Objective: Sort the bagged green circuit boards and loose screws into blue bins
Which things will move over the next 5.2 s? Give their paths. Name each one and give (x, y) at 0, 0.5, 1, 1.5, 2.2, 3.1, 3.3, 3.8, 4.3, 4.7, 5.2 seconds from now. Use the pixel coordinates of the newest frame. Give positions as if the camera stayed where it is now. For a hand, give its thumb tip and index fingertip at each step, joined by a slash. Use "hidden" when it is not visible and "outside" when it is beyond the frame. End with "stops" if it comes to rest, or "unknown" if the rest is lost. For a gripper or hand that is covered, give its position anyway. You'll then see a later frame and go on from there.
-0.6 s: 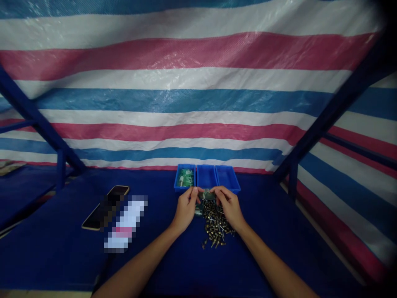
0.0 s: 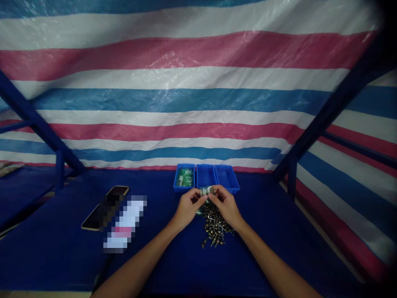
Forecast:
bagged green circuit board: (207, 191) (208, 191) (207, 192) (206, 192) (206, 191) (207, 190) (207, 191) (206, 191) (205, 191) (205, 190) (201, 186)
left hand: (207, 196)/(204, 199) (205, 195)/(203, 200) (208, 199)/(206, 201) (207, 197)/(204, 201) (204, 194)/(205, 195) (205, 193)/(206, 197) (205, 193)/(206, 198) (205, 195)/(207, 196) (204, 194)/(204, 193) (202, 193)/(203, 189) (196, 188)/(200, 184)

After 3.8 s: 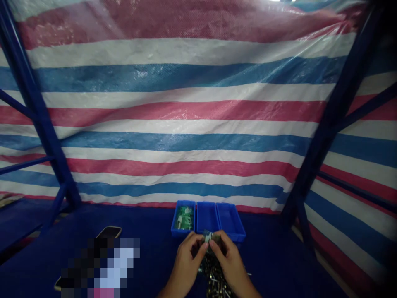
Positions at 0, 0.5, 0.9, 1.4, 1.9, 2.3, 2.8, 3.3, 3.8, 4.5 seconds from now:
bagged green circuit board: (208, 237) (207, 238) (207, 235) (203, 230) (185, 216) stops
left hand: (207, 242)/(209, 244) (206, 241)/(206, 239) (204, 240)/(205, 234) (196, 232)/(201, 227) (188, 226)/(184, 213) (191, 229)/(190, 215) (196, 233)/(194, 218) (197, 234)/(193, 216) (192, 232)/(197, 222) (196, 237)/(202, 231)
right hand: (211, 241)/(210, 243) (212, 239)/(209, 238) (217, 236)/(210, 231) (211, 240)/(208, 233) (213, 239)/(208, 234) (213, 238)/(208, 235) (212, 241)/(206, 239) (211, 243)/(204, 241) (195, 294)/(188, 268) (197, 278)/(193, 270)

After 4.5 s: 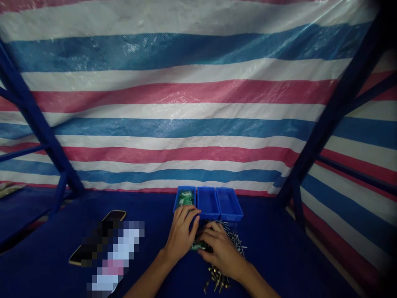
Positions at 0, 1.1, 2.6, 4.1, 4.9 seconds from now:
bagged green circuit board: (199, 245) (205, 224) (210, 217) (209, 221) (210, 221)
left hand: (197, 218)/(202, 212) (210, 227)/(209, 219) (205, 220)/(206, 222) stops
right hand: (198, 251)/(195, 245) (215, 223)/(208, 220) (213, 217)/(213, 223) (210, 221)/(209, 222) (209, 223)/(210, 229)

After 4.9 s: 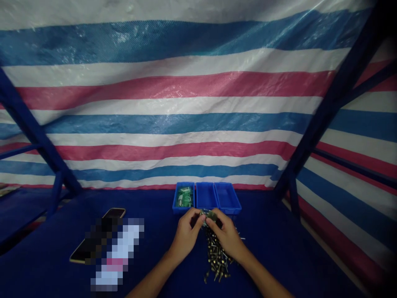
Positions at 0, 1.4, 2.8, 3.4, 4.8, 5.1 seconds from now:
left hand: (204, 216)/(204, 220) (199, 211)/(197, 220) (199, 212)/(199, 220) (201, 214)/(198, 220) (203, 214)/(201, 211) (203, 215)/(204, 209)
right hand: (208, 218)/(208, 224) (208, 217)/(207, 222) (209, 216)/(209, 220) (210, 218)/(209, 223) (212, 215)/(209, 214) (211, 215)/(213, 212)

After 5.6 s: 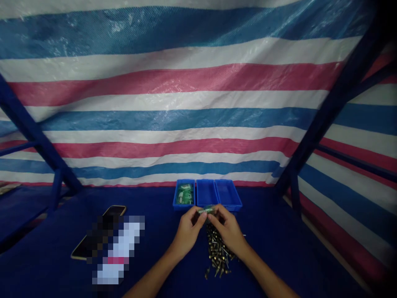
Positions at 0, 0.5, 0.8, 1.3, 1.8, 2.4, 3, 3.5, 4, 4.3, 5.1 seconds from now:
bagged green circuit board: (207, 210) (207, 213) (209, 213) (208, 216) (210, 217) (212, 212) (187, 195) stops
left hand: (206, 213)/(206, 216) (206, 213)/(205, 216) (207, 214)/(207, 216) (206, 213)/(202, 221) (205, 213)/(206, 216) (210, 225)/(212, 213) (193, 205)/(192, 192) (188, 202)/(186, 195) (194, 207)/(195, 199) (196, 208)/(193, 193) (196, 209)/(195, 196)
right hand: (209, 215)/(209, 218) (210, 214)/(211, 220) (211, 214)/(211, 219) (211, 214)/(213, 222) (211, 213)/(211, 219) (215, 211)/(216, 218) (217, 209)/(213, 205) (218, 210)/(215, 202) (217, 210)/(214, 202) (215, 211)/(212, 204) (209, 216)/(206, 216)

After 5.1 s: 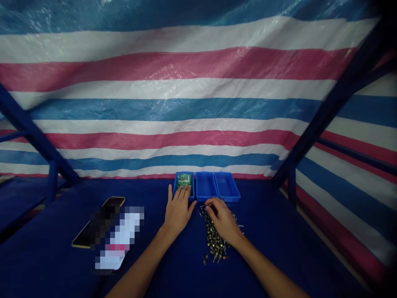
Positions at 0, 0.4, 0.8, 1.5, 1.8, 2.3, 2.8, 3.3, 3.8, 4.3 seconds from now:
left hand: (196, 199)/(194, 187) (201, 206)/(205, 194) (222, 247)/(221, 212) (217, 231)/(220, 218) (213, 222)/(216, 220) (208, 213)/(208, 214) (204, 206)/(205, 207) stops
right hand: (208, 205)/(205, 205) (208, 206)/(205, 210) (225, 193)/(220, 193) (230, 191)/(225, 191) (225, 192)/(220, 193) (211, 206)/(205, 203) (208, 209)/(203, 205) (209, 209)/(207, 209) (209, 208)/(206, 206) (210, 204)/(207, 203)

